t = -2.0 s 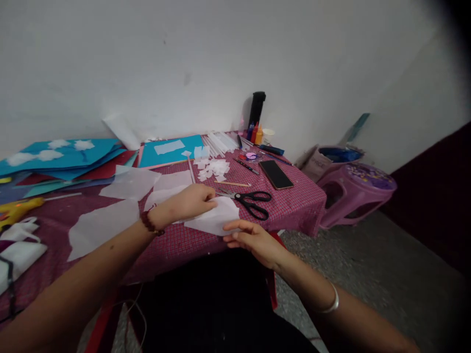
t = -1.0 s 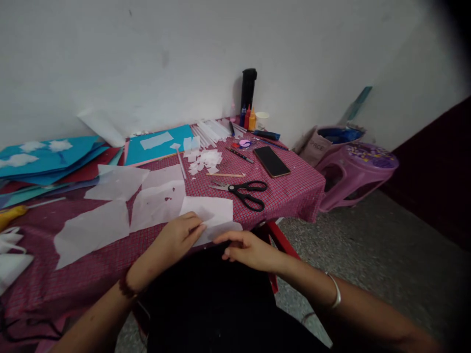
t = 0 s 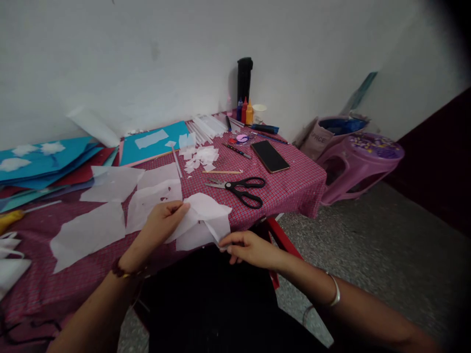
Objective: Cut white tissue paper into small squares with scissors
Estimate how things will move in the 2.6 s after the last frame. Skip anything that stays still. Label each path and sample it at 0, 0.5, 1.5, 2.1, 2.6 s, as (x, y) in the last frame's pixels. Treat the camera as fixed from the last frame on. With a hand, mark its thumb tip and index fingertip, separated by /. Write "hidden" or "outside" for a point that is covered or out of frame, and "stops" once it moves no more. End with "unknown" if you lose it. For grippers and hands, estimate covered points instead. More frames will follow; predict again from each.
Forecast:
left hand: (190, 206)/(181, 220) (193, 187)/(191, 195) (224, 225)/(210, 230) (225, 248)/(232, 217) (212, 222)/(216, 226)
right hand: (227, 250)/(216, 248) (231, 256)/(219, 250) (230, 237)/(216, 227) (242, 240)/(216, 227) (240, 238)/(215, 223)

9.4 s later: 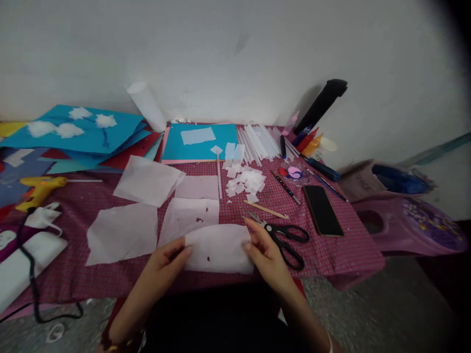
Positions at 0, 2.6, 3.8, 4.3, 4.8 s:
white tissue sheet: (219, 249) hidden (178, 246) (165, 245) (131, 224)

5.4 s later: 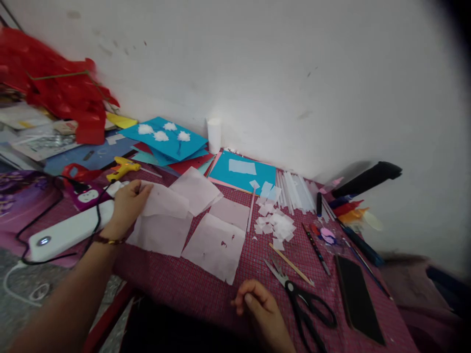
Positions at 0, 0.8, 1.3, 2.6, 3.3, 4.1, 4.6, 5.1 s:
white tissue sheet with small holes: (215, 247) (215, 247) (218, 243) (227, 277) (224, 269) (224, 271) (239, 272) (223, 273)
left hand: (151, 187)/(143, 200) (209, 282)/(220, 279) (208, 266)/(213, 270) (200, 286)/(199, 298) (193, 279)/(189, 289) (190, 276)/(197, 255) (205, 285)/(215, 282) (209, 298)/(216, 283)
right hand: (244, 295)/(240, 298) (244, 294)/(239, 297) (250, 300)/(246, 301) (248, 299)/(242, 284) (247, 287)/(247, 293) (245, 287)/(246, 268) (252, 273)/(247, 260) (235, 277)/(237, 277)

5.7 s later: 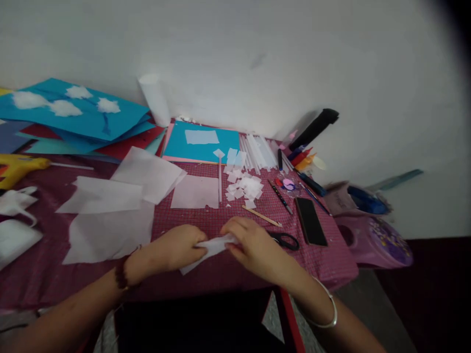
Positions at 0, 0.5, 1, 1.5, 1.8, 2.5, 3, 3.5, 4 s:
white tissue sheet with small holes: (212, 249) (209, 196) (209, 199) (209, 203) (214, 208) (213, 209) (218, 217) (217, 215) (212, 216)
black-handled scissors: (280, 238) (271, 245) (260, 254) (253, 246) (248, 242) (246, 239) (246, 236) (243, 230) (239, 233)
left hand: (203, 250)/(196, 259) (207, 190)/(212, 182) (202, 191)/(210, 185) (205, 194)/(213, 189) (216, 212)/(217, 194) (216, 216)/(216, 196) (222, 230)/(226, 217) (223, 231)/(224, 215) (207, 200)/(217, 206)
right hand: (234, 241)/(226, 237) (289, 263)/(273, 240) (287, 280)/(253, 251) (273, 264)/(249, 248) (268, 255)/(242, 247) (266, 251)/(240, 248) (263, 246)/(237, 243) (259, 244)/(237, 240) (257, 246)/(235, 243)

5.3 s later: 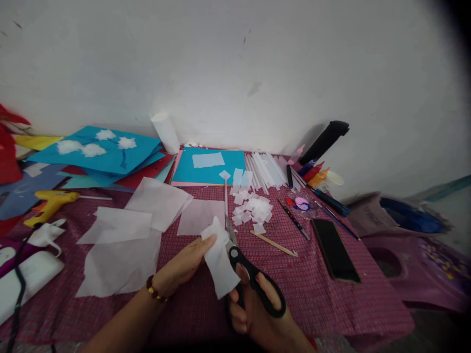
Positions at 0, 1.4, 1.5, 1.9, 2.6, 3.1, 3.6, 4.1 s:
white tissue sheet with small holes: (219, 258) (212, 242) (215, 242) (227, 248) (229, 300) (221, 285) (235, 268) (216, 314)
black-handled scissors: (241, 264) (268, 270) (278, 287) stops
white tissue piece: hidden hidden hidden hidden hidden (156, 247) (137, 262) (137, 262)
left hand: (221, 236)/(226, 252) (214, 240)/(219, 236) (218, 244)/(223, 241) (226, 256)/(233, 255) (215, 248)/(234, 260) (167, 237)/(165, 236) (214, 266)/(218, 267) (185, 320)/(198, 312)
right hand: (259, 273)/(237, 272) (283, 294)/(273, 269) (279, 281)/(271, 261) (230, 258)/(220, 237) (231, 263)/(224, 273) (240, 259)/(239, 255) (249, 276)/(243, 254) (244, 319)/(231, 322)

